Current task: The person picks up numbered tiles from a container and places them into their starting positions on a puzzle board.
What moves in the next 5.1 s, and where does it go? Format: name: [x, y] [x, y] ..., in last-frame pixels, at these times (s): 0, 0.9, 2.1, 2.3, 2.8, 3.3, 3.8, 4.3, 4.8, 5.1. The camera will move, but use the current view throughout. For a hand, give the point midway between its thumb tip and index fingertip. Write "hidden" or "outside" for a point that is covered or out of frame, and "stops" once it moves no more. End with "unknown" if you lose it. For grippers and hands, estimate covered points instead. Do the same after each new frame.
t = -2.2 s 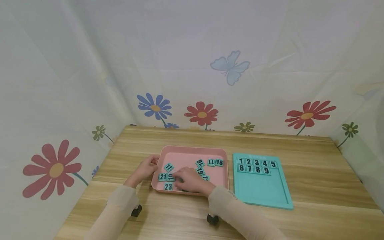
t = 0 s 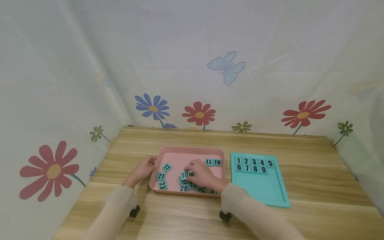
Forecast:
teal number 10 tile: [184, 175] [212, 170] [265, 164] [271, 166] [273, 170] stops
right hand: [181, 173] [209, 169] [260, 163] [265, 165] [267, 169] [264, 165] [237, 161] [209, 164] [204, 162] [205, 164]

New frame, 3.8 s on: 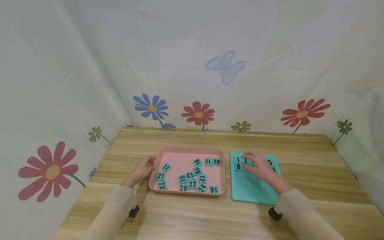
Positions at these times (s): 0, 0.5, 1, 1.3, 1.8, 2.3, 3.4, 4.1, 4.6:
teal number 11 tile: [209, 161] [209, 161] [209, 162] [207, 163] [206, 164] [205, 165] [207, 164] [233, 161] [241, 171]
right hand: [237, 160] [208, 163] [203, 162] [205, 164] [204, 162] [201, 163] [203, 164] [228, 161] [236, 170]

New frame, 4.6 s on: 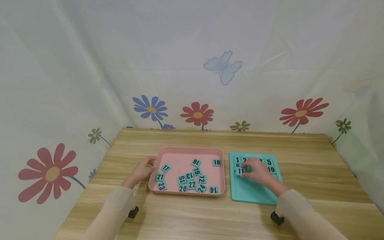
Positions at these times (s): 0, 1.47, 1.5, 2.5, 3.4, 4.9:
teal number 12 tile: [202, 179] [202, 179] [202, 179] [201, 179] [200, 175] [228, 160]
right hand: [236, 170] [220, 165] [219, 166] [199, 178] [195, 173] [224, 159]

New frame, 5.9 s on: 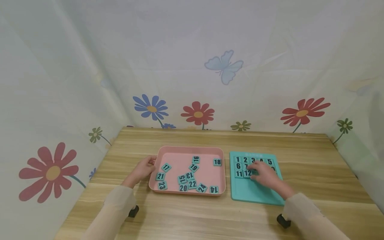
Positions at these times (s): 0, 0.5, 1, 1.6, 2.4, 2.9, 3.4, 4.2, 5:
teal number 13 tile: [190, 175] [190, 175] [190, 175] [190, 175] [190, 177] [192, 179] [191, 180] [194, 179] [214, 168]
right hand: [243, 171] [242, 173] [235, 168] [205, 168] [183, 179] [190, 176] [188, 176] [190, 177] [210, 168]

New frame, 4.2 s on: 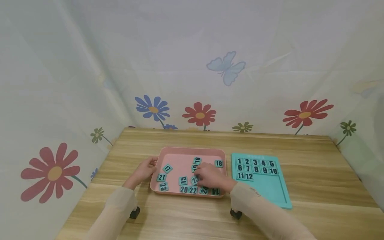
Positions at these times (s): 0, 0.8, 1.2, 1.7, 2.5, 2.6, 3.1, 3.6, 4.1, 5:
teal number 13 tile: [196, 181] [215, 170] [234, 167] [251, 171] [258, 178] stops
right hand: [191, 178] [212, 169] [229, 167] [245, 169] [252, 175] [252, 176] [243, 172] [223, 174] [208, 183] [204, 179]

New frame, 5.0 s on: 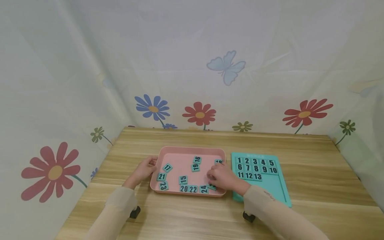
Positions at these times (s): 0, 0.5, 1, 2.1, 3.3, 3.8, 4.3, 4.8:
teal number 14 tile: [213, 187] [213, 186] [211, 189] [208, 188] [242, 168] [258, 171] [267, 177] [266, 177]
right hand: [204, 178] [206, 176] [206, 184] [205, 186] [238, 169] [254, 171] [262, 176] [262, 177]

